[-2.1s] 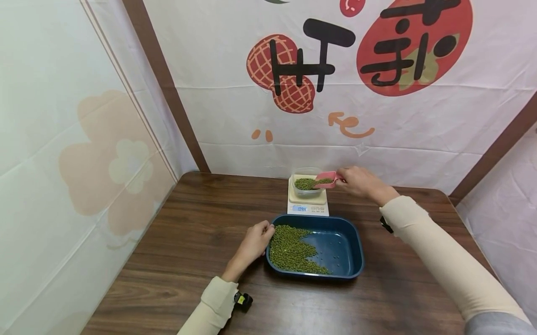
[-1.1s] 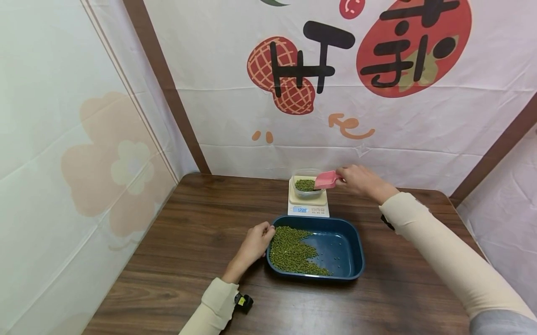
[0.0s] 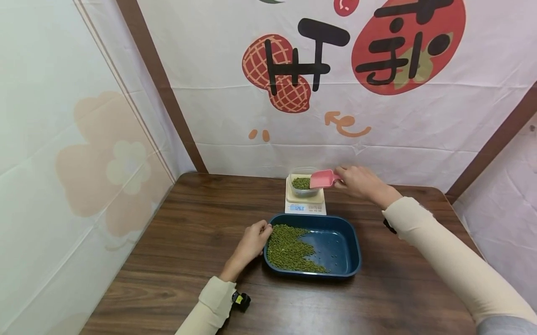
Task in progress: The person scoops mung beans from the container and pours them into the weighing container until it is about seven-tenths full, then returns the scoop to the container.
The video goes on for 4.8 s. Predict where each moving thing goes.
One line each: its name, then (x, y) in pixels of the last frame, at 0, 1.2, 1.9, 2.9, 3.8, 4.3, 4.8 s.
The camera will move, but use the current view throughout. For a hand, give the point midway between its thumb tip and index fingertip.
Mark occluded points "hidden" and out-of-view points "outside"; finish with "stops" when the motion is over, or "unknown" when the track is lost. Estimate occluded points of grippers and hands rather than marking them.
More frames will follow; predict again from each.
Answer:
pink plastic scoop: (323, 179) (322, 204) (328, 221) (333, 240) (323, 242) (317, 242) (313, 242)
right hand: (325, 181) (328, 206) (332, 222) (335, 239) (322, 240) (319, 241) (313, 242)

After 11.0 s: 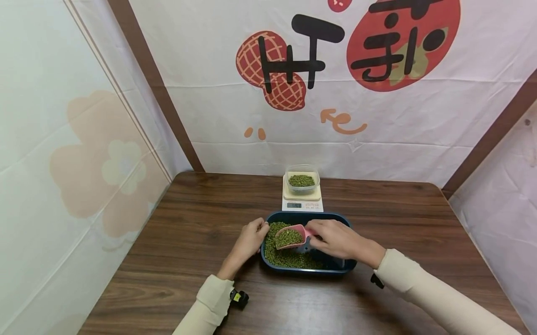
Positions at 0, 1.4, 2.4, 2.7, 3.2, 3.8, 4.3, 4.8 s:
pink plastic scoop: (292, 236) (298, 217) (305, 199) (306, 196) (310, 190) (313, 183) (315, 178) (316, 175)
right hand: (297, 237) (303, 216) (310, 202) (311, 199) (313, 194) (317, 188) (320, 183) (320, 180)

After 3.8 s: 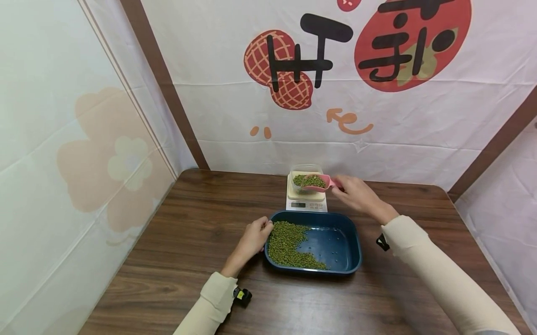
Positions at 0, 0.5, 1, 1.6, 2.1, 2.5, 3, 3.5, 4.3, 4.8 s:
pink plastic scoop: (318, 182) (320, 177) (322, 174) (323, 175) (323, 174) (323, 174) (324, 173) (323, 173) (324, 171) (324, 168)
right hand: (322, 188) (325, 183) (325, 179) (325, 179) (324, 178) (324, 176) (323, 176) (324, 175) (324, 173) (324, 171)

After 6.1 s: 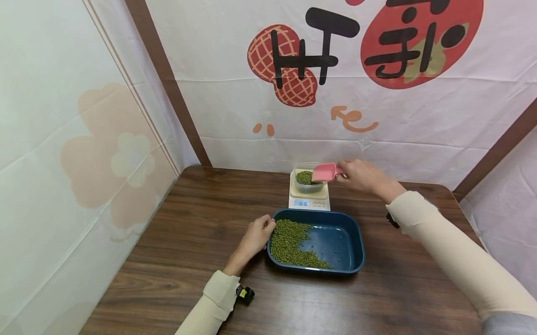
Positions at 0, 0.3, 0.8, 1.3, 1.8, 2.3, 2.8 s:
pink plastic scoop: (326, 172) (324, 174) (325, 184) (324, 195) (326, 208) (330, 218) (339, 228)
right hand: (326, 174) (328, 178) (329, 186) (329, 197) (333, 209) (334, 217) (346, 228)

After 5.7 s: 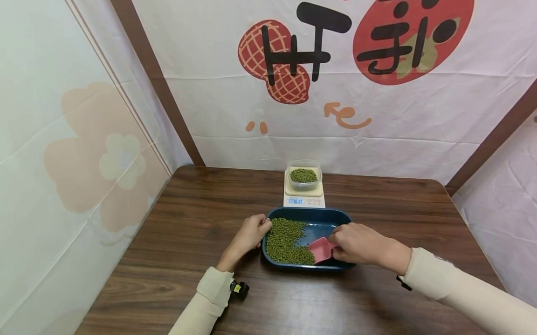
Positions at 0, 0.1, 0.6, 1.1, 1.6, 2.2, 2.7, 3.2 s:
pink plastic scoop: hidden (319, 249) (315, 248) (307, 247) (302, 246) (297, 244) (292, 244) (287, 244)

